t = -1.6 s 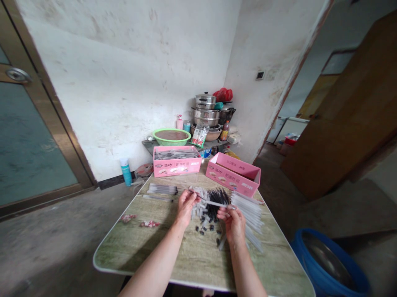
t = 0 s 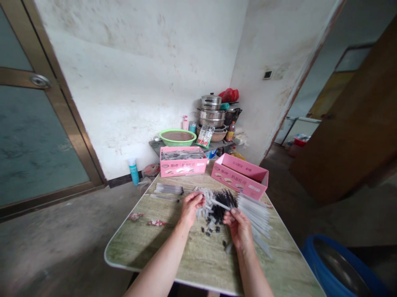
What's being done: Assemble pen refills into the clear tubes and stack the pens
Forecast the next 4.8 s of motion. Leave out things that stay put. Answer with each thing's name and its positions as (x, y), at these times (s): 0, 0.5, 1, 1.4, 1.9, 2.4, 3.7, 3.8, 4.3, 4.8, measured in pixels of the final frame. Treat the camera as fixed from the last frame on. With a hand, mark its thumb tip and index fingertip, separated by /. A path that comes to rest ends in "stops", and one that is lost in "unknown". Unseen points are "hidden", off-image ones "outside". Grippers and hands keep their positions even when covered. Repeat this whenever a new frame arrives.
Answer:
right hand: (232, 211)/(232, 210) (230, 210)/(230, 211) (230, 210)/(230, 210) (230, 210)/(230, 210) (230, 210)/(230, 216) (229, 210)/(228, 213) (229, 209)/(228, 218) (229, 209)/(228, 218) (229, 209)/(227, 219) (231, 209)/(231, 211)

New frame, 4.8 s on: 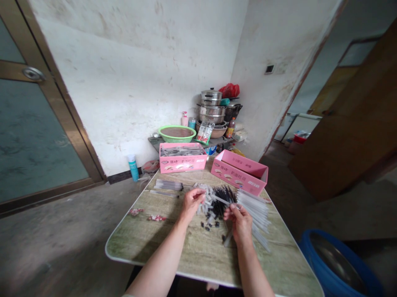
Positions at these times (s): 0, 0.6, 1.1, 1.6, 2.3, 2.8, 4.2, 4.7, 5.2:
clear pen tube: (225, 202) (226, 206) (227, 211) (219, 217) (218, 221) (217, 216) (154, 188) hidden hidden
left hand: (207, 195)/(207, 192) (206, 199)/(210, 197) (209, 199)/(211, 198) (207, 195)/(209, 192) (208, 195)/(207, 193) (210, 197)/(208, 197) (159, 183)/(158, 184) (153, 186)/(153, 186) unknown
right hand: (231, 205)/(231, 207) (238, 204)/(237, 208) (231, 204)/(228, 201) (220, 209)/(213, 207) (215, 214)/(211, 219) (217, 211)/(212, 217) (224, 206)/(217, 207) (227, 206)/(219, 207) (239, 205)/(232, 204)

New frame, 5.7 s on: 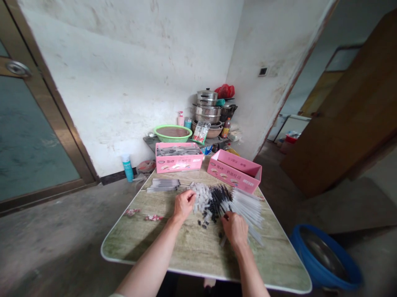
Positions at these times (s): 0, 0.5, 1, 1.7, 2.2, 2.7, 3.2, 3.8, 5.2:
clear pen tube: hidden hidden hidden (229, 207) (228, 190) (230, 192) (228, 193) stops
black-tipped pen refill: hidden hidden hidden (200, 213) (204, 205) (203, 207) (207, 207) (210, 198) hidden
left hand: (196, 196)/(198, 198) (207, 201)/(207, 204) (201, 193)/(201, 197) (204, 200)/(208, 200) (209, 203)/(212, 206) (212, 203)/(215, 207) (212, 204)/(214, 208) (199, 187)/(211, 195) (206, 216)/(206, 215)
right hand: (225, 217)/(224, 219) (215, 216)/(213, 218) (240, 222)/(241, 225) (229, 203)/(230, 211) (229, 190)/(228, 192) (231, 192)/(229, 194) (229, 193)/(228, 195) (228, 194)/(228, 196) (229, 197)/(229, 195)

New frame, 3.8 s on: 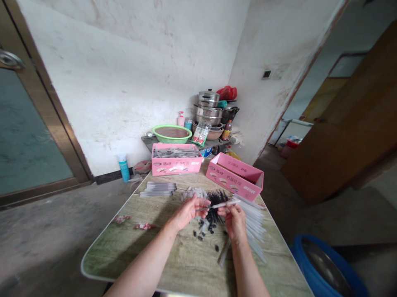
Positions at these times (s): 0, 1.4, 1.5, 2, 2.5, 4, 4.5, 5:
clear pen tube: (226, 204) (226, 205) (226, 204) (223, 205) (218, 205) stops
small translucent pen cap: hidden hidden (200, 232) (204, 211) stops
left hand: (196, 195)/(209, 203) (202, 227)/(203, 226) (199, 236)/(202, 233) (205, 215)/(205, 214) (205, 208)/(204, 206) (207, 210)/(202, 205) (204, 204)/(202, 201) (207, 210)/(204, 202)
right hand: (227, 204)/(227, 205) (228, 207)/(229, 204) (228, 207)/(228, 204) (226, 206)/(226, 204) (222, 206)/(223, 204) (219, 206)/(220, 207) stops

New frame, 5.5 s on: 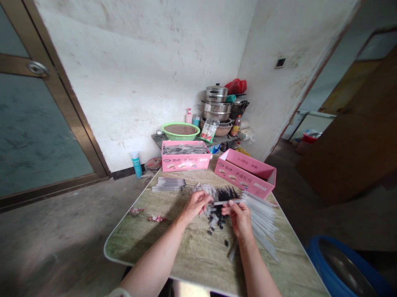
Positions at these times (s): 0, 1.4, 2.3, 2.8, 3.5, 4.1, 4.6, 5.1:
clear pen tube: (226, 202) (227, 203) (227, 203) (227, 200) (236, 195) (207, 205) (207, 205) (208, 201)
left hand: (213, 198)/(212, 201) (216, 204)/(212, 209) (218, 211)/(217, 205) (217, 208)/(218, 200) (217, 225)/(218, 222) (196, 185)/(196, 185) (198, 186)/(196, 187) (201, 188)/(197, 192)
right hand: (229, 201)/(229, 204) (229, 202)/(229, 205) (227, 202)/(227, 206) (225, 203)/(224, 205) (234, 200)/(232, 193) (214, 213)/(212, 217) (215, 212)/(212, 216) (217, 206)/(216, 214)

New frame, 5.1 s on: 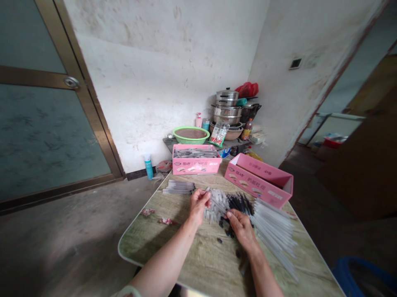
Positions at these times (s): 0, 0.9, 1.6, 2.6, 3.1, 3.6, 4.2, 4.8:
clear pen tube: (218, 206) (195, 194) hidden hidden hidden hidden hidden hidden
clear pen tube: hidden hidden hidden (271, 236) (269, 240) (258, 207) stops
left hand: (211, 193)/(207, 196) (198, 185)/(195, 185) (178, 189)/(179, 189) (215, 204)/(218, 205) (212, 201)/(215, 202) (233, 218)/(236, 219) (238, 230)/(249, 228) (234, 221)/(245, 216)
right hand: (228, 213)/(227, 221) (235, 208)/(229, 213) (246, 207)/(240, 208) (274, 236)/(273, 236) (271, 238)/(272, 241) (256, 210)/(257, 216) (257, 213)/(257, 218) (254, 213)/(255, 217)

